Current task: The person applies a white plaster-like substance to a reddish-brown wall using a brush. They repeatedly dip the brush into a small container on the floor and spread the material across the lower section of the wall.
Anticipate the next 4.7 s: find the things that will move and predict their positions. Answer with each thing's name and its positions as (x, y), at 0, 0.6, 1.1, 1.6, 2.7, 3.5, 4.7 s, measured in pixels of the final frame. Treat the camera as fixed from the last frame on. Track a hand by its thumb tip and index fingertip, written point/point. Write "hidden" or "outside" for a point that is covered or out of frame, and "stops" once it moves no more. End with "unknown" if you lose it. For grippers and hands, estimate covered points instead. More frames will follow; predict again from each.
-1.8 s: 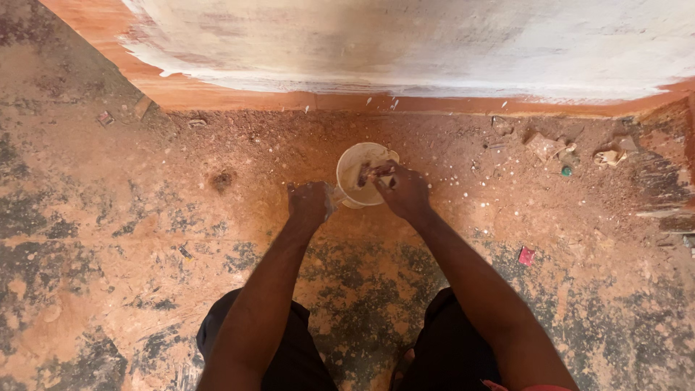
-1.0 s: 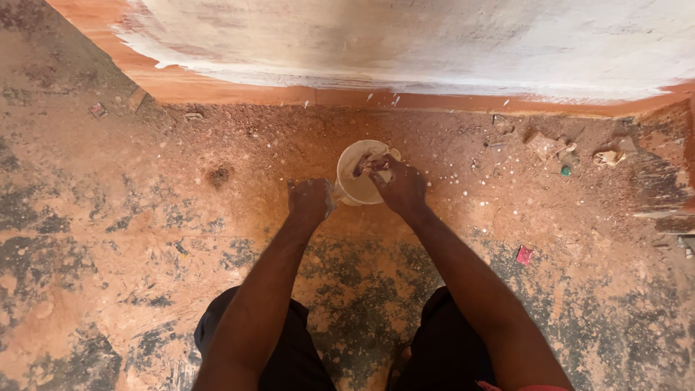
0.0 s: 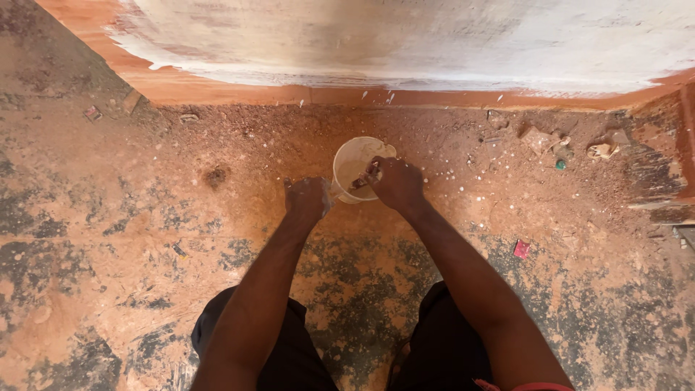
paintbrush with dark red handle: (365, 179) (384, 174) (406, 182) (422, 181) (427, 165) (390, 185) (406, 181)
left hand: (343, 208)/(318, 169) (342, 207)/(316, 166) (343, 207)/(317, 165) (338, 205)/(310, 162) (348, 199)/(326, 141) stops
right hand: (366, 177)/(372, 173) (392, 178)/(398, 169) (419, 197)/(429, 178) (435, 188)/(439, 178) (454, 153)/(458, 157) (394, 200)/(393, 189) (426, 194)/(427, 180)

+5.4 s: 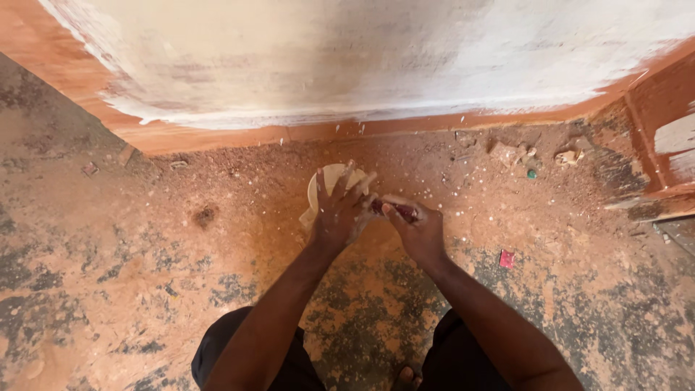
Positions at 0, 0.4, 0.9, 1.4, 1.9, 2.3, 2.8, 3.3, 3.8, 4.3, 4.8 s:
paintbrush with dark red handle: (380, 205) (378, 218) (395, 171) (465, 66) (338, 92) (499, 103) (344, 102) (411, 106) (399, 115) (361, 112) (465, 120)
left hand: (376, 211)/(377, 190) (366, 216)/(374, 205) (371, 210)/(371, 172) (380, 167)/(370, 108) (397, 153)/(376, 89) (404, 159)/(386, 92) (385, 155)/(354, 96) (368, 167)/(335, 113) (368, 166)/(334, 116) (351, 179)/(321, 129) (355, 181)/(324, 132)
right hand: (389, 209)/(387, 200) (384, 232)/(377, 210) (400, 209)/(406, 184) (439, 91)/(467, 48) (342, 96)/(335, 70) (508, 94)/(493, 94) (334, 103)/(332, 81) (413, 113)/(410, 107) (399, 89)/(386, 99) (358, 108)/(351, 89) (462, 109)/(469, 96)

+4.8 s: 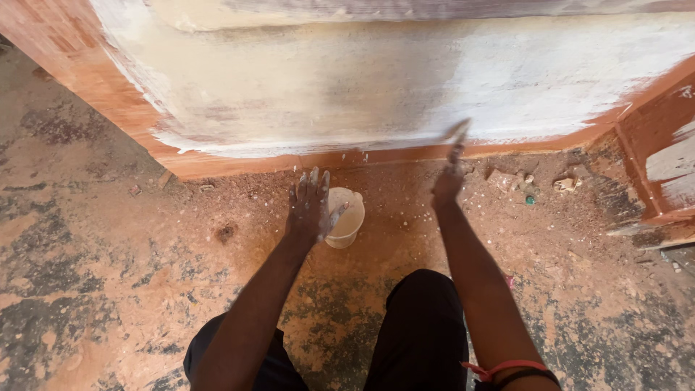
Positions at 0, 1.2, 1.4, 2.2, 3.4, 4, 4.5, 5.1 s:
paintbrush with dark red handle: (456, 149) (446, 115) (364, 117) (491, 83) (486, 60) (410, 86) (492, 114) (385, 144)
left hand: (355, 202)/(327, 158) (381, 180)/(354, 124) (385, 167)/(358, 109) (394, 150)/(370, 89) (389, 131)/(359, 66) (367, 136)/(334, 78) (373, 157)/(343, 103) (374, 187)/(348, 135)
right hand: (452, 139)/(459, 127) (443, 112)/(452, 94) (364, 121)/(363, 100) (485, 98)/(492, 81) (484, 59)/(484, 46) (419, 92)/(409, 77) (493, 112)/(501, 82) (387, 144)/(381, 128)

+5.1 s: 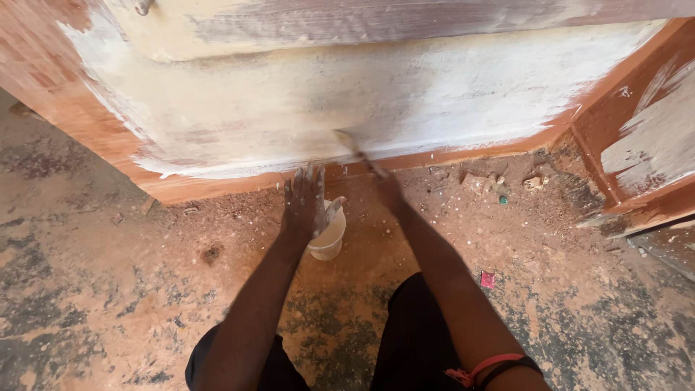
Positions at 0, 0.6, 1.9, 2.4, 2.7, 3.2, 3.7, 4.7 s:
paintbrush with dark red handle: (361, 155) (376, 163) (335, 232) (328, 235) (339, 235) (359, 238) (370, 242) (375, 238)
left hand: (353, 196)/(324, 148) (335, 227)/(308, 192) (317, 219)/(298, 194) (318, 221)/(301, 197) (312, 225)/(299, 203) (318, 227)/(302, 211) (319, 228)/(300, 213) (314, 219)/(299, 198)
right hand: (363, 155)/(356, 141) (371, 154)/(372, 179) (344, 242)/(341, 235) (336, 239)/(338, 237) (354, 247)/(344, 238) (385, 256)/(375, 248) (401, 262)/(389, 251) (397, 234)/(409, 248)

